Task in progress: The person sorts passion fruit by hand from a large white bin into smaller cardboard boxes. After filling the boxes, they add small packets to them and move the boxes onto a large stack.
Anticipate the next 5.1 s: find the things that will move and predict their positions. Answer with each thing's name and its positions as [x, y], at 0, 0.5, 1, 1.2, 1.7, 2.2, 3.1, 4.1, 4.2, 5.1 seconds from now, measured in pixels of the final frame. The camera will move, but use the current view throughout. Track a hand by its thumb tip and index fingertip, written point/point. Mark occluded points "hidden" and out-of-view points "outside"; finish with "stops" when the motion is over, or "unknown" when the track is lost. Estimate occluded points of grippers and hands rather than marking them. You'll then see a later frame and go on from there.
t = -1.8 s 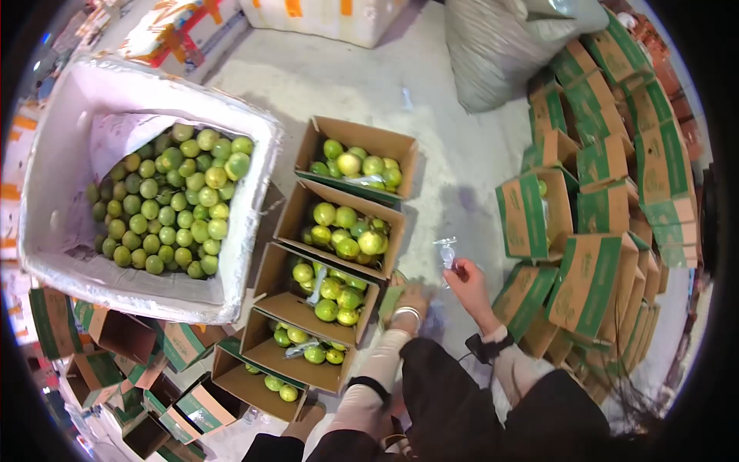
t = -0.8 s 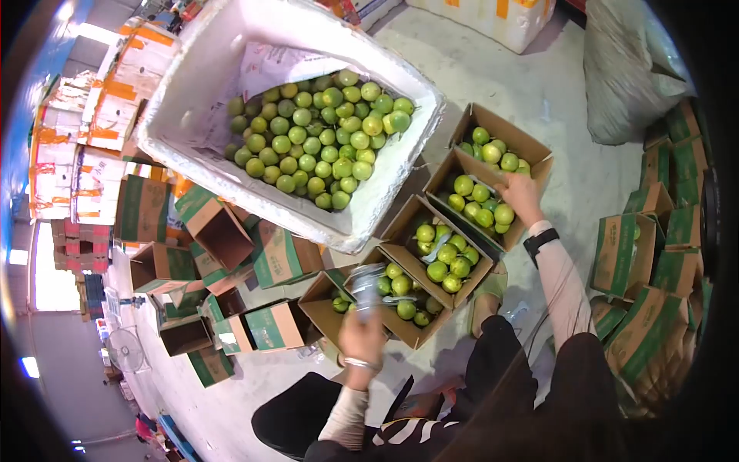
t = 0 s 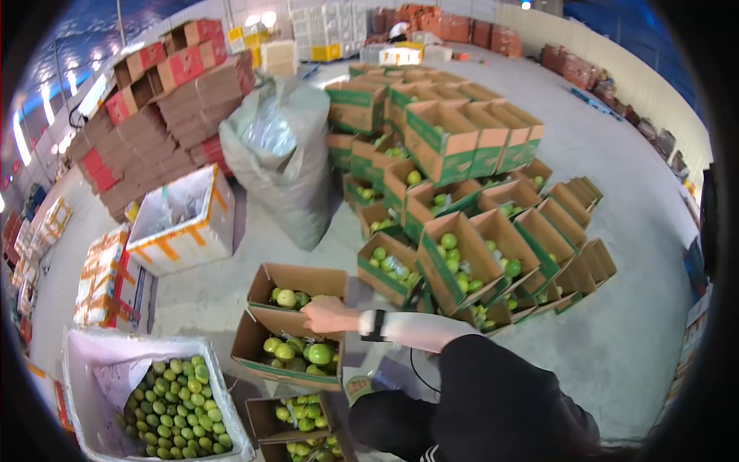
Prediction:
pair of filled cardboard fruit boxes: [292, 323] [452, 235] [546, 168] [547, 166] [547, 166] [547, 166] [547, 166] hidden hidden hidden
pair of filled cardboard fruit boxes: [294, 430] [294, 430] [243, 439] [240, 406] [460, 244] [478, 170] [486, 178] hidden hidden hidden
filled cardboard fruit box: outside outside outside outside outside outside [293, 340] hidden hidden hidden

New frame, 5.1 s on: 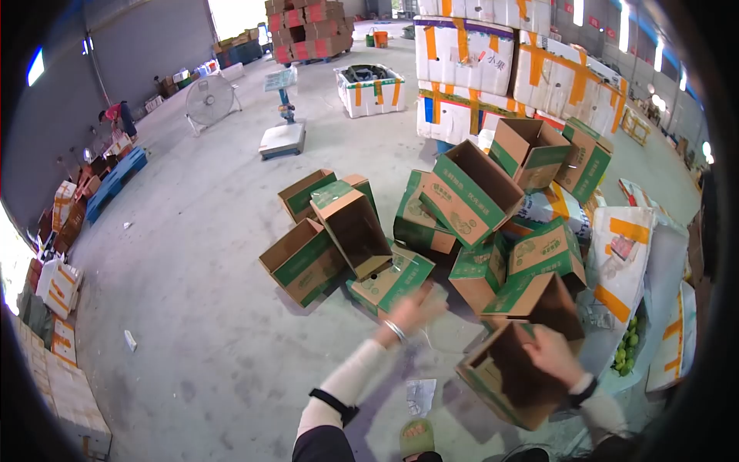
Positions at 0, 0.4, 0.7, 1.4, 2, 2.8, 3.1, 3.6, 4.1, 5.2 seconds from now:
pair of green and brown cardboard boxes: [525, 346] [581, 381] [575, 386] [522, 449] [569, 436] [593, 436] stops
green and brown cardboard box: [352, 228] [341, 231] [334, 243] [332, 340] [509, 457] [558, 442] stops
green and brown cardboard box: [303, 263] [303, 263] [313, 277] [301, 384] [475, 417] [530, 455] stops
green and brown cardboard box: [523, 341] [523, 341] [523, 341] [523, 341] [523, 341] [547, 343] [578, 352] [566, 354] [500, 418] [518, 419]
left hand: [440, 306]/[429, 285] [323, 252]/[304, 237] [300, 263]/[297, 267] [298, 392]/[284, 376] [500, 446]/[488, 429] [512, 341]/[505, 333] [504, 354]/[502, 357] [537, 370]/[532, 363] [470, 435]/[470, 429] [584, 377]/[585, 377]
right hand: [527, 347]/[534, 335] [609, 377]/[616, 353] [599, 369]/[603, 350] [540, 437]/[554, 423] [560, 444]/[586, 430] [579, 426]/[593, 419] [610, 385]/[613, 365] unknown

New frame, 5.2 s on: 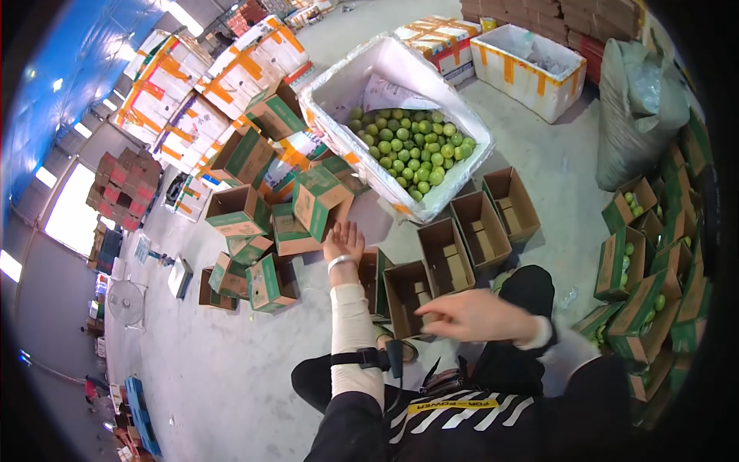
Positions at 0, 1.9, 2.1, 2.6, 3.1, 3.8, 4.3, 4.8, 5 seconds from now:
white foam bin of passion fruit: [395, 127] [395, 127] [395, 127] [379, 140] [373, 153] stops
handful of passion fruit: hidden hidden hidden hidden hidden [407, 192] [398, 188] [501, 193] hidden
handful of passion fruit: hidden hidden hidden hidden hidden [434, 173] [435, 171] [513, 194] hidden

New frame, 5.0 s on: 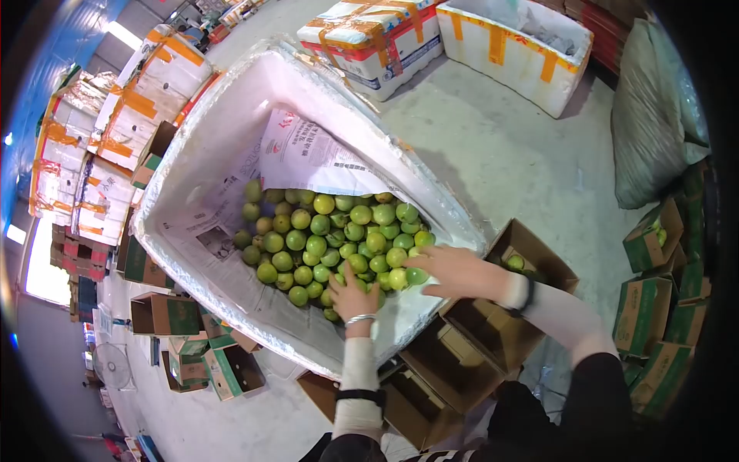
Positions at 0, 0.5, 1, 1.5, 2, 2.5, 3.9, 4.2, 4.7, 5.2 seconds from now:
handful of passion fruit: hidden [370, 292] [410, 265] [379, 276] hidden hidden hidden hidden hidden hidden
handful of passion fruit: hidden [399, 277] [415, 228] [409, 255] hidden hidden hidden hidden hidden hidden
handful of passion fruit: hidden hidden hidden hidden hidden [365, 252] [522, 253] hidden hidden hidden
handful of passion fruit: hidden hidden hidden hidden hidden [398, 230] [555, 273] hidden hidden hidden
left hand: [380, 282]/[352, 260] [397, 299]/[380, 277] [428, 277]/[407, 254] [398, 282]/[365, 271] [454, 261]/[445, 239] [388, 272]/[377, 233] [519, 273]/[517, 248] [382, 229]/[374, 214] [315, 237]/[292, 215] [374, 275]/[355, 248]
right hand: [432, 291]/[419, 260] [401, 288]/[389, 265] [418, 245]/[416, 219] [422, 259]/[410, 245] [491, 266]/[481, 249] [400, 234]/[386, 224] [560, 290]/[559, 260] [440, 267]/[427, 256] [297, 190]/[308, 173] [363, 236]/[355, 207]

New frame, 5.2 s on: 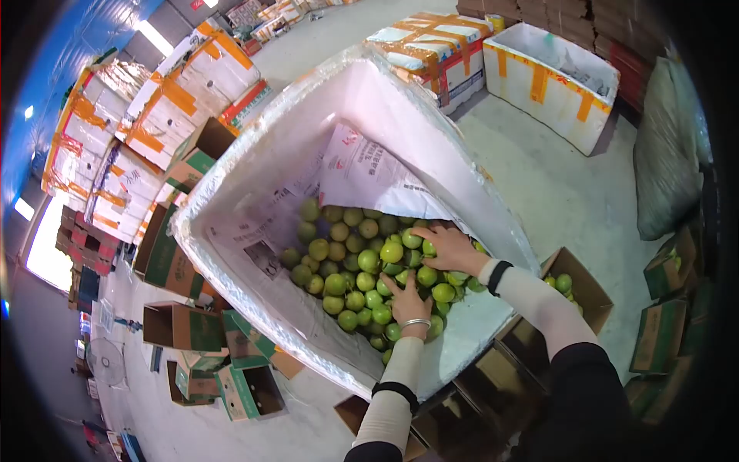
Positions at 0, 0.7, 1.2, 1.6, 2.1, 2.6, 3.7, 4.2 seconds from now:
handful of passion fruit: hidden [399, 306] [439, 325] [523, 347] hidden hidden hidden hidden
handful of passion fruit: hidden [445, 271] [458, 275] [563, 316] hidden hidden hidden hidden
handful of passion fruit: hidden hidden hidden hidden hidden [447, 270] [543, 342] hidden
left hand: [430, 301]/[413, 274] [410, 317]/[397, 293] [446, 304]/[440, 291] [526, 340]/[527, 324] [424, 267]/[414, 236] [414, 265]/[397, 243] [455, 302]/[448, 278] [420, 291]/[407, 271]
right hand: [426, 261]/[419, 231] [447, 277]/[440, 256] [447, 270]/[448, 252] [561, 311]/[549, 304] [476, 288]/[466, 266] [451, 279]/[434, 260] [542, 355]/[540, 332] [469, 296]/[473, 276]

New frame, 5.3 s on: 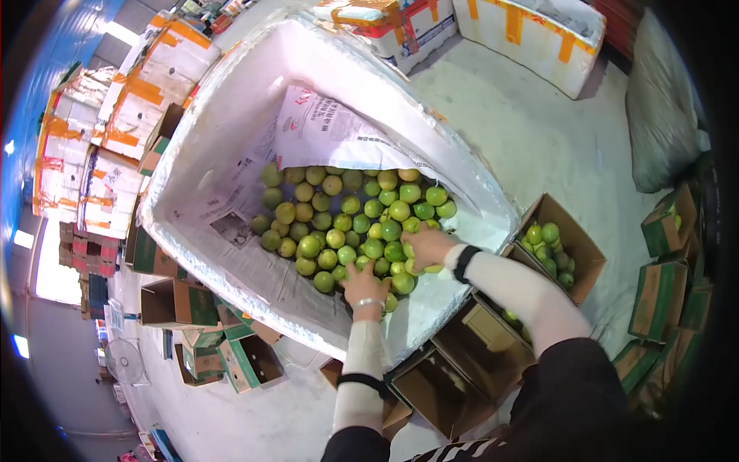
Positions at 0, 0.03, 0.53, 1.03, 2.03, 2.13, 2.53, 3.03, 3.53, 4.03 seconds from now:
handful of passion fruit: [363, 271] [361, 269] [409, 283] [402, 282] [401, 306] [455, 329] hidden hidden hidden hidden
handful of passion fruit: [418, 252] [420, 253] [425, 245] [432, 254] [469, 297] [483, 338] hidden hidden hidden hidden
handful of passion fruit: hidden hidden hidden hidden hidden hidden [376, 244] [381, 249] [377, 272] hidden
handful of passion fruit: hidden hidden hidden hidden hidden hidden [398, 219] [409, 209] [497, 309] hidden
left hand: [387, 283]/[372, 262] [387, 284]/[374, 263] [426, 288]/[405, 276] [417, 289]/[405, 268] [415, 312]/[401, 291] [458, 339]/[445, 315] [396, 257]/[376, 235] [407, 252]/[384, 240] [406, 273]/[382, 265] [392, 271]/[380, 248]
right hand: [419, 268]/[406, 240] [421, 271]/[407, 243] [424, 262]/[415, 234] [423, 256]/[425, 227] [471, 316]/[461, 284] [482, 352]/[478, 322] [403, 231]/[386, 221] [415, 228]/[400, 193] [500, 328]/[487, 289] [415, 269]/[404, 245]

